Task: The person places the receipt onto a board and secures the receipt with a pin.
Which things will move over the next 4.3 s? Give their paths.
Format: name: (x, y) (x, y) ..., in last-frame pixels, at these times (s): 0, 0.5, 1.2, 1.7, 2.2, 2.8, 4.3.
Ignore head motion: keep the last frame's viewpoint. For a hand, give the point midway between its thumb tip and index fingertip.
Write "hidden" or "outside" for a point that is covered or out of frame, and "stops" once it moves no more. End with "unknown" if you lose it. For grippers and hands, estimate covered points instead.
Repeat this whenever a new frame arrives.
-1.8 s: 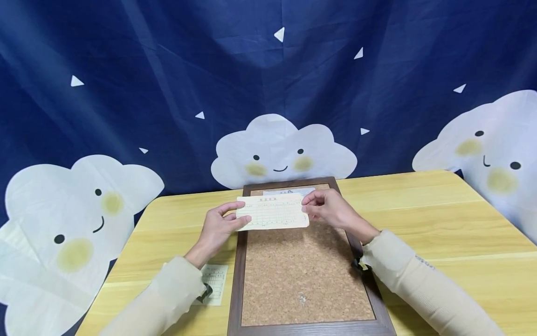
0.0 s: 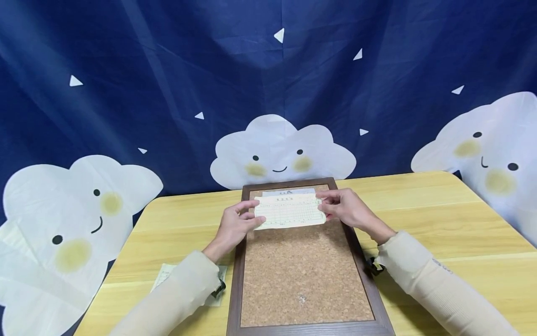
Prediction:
pale yellow receipt: (289, 211) (292, 213) (293, 216) (293, 217) (293, 217) (293, 218) (293, 222)
left hand: (261, 211) (264, 213) (265, 216) (265, 218) (266, 218) (265, 219) (267, 224)
right hand: (317, 203) (319, 205) (320, 207) (320, 208) (321, 208) (320, 209) (319, 215)

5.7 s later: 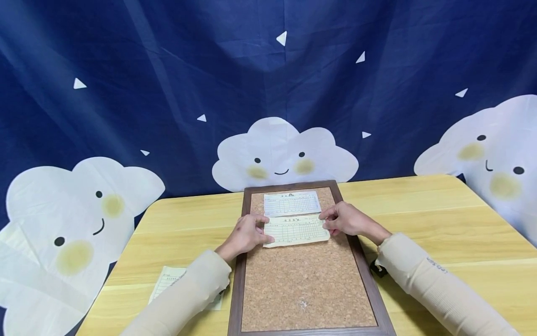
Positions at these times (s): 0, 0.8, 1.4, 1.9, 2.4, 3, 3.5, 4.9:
right hand: (320, 225) (320, 226) (321, 226) (322, 226) (328, 223) (348, 221) (360, 223) (368, 234)

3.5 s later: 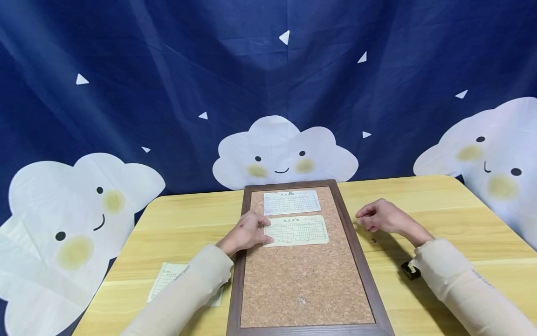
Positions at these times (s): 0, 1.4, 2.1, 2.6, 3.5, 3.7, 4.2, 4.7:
small dark push pin: hidden (366, 232) (365, 232) (362, 227) (351, 224) (349, 222) (345, 218) (344, 213)
right hand: (359, 222) (367, 233) (366, 232) (364, 225) (353, 220) (352, 220) (346, 218) (344, 214)

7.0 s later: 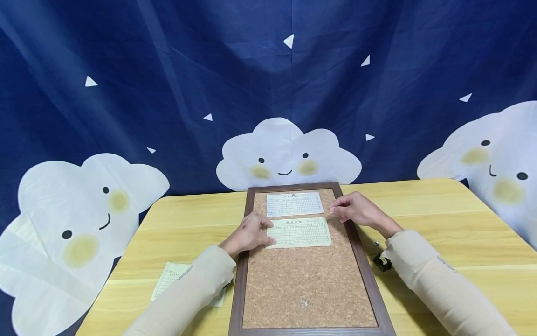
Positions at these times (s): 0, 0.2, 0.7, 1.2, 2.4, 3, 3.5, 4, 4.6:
small dark push pin: (330, 211) (327, 211) (323, 211) (316, 211) (305, 210) (300, 213) (297, 217) stops
right hand: (330, 211) (327, 211) (323, 210) (317, 210) (305, 209) (299, 211) (297, 214) (296, 217) (296, 219)

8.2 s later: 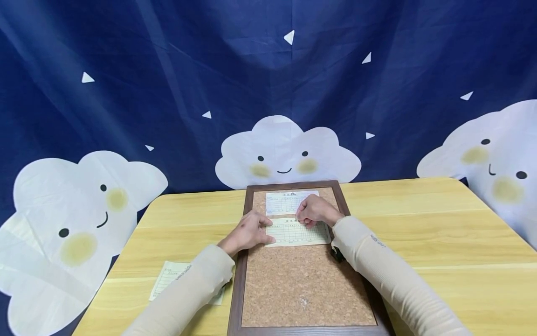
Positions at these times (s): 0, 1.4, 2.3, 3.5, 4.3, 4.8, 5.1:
left hand: (272, 235) (272, 234) (264, 235) (241, 249) (231, 257) (222, 259) (217, 261)
right hand: (297, 221) (299, 220) (315, 219) (333, 236) (344, 242) (351, 247) (354, 248)

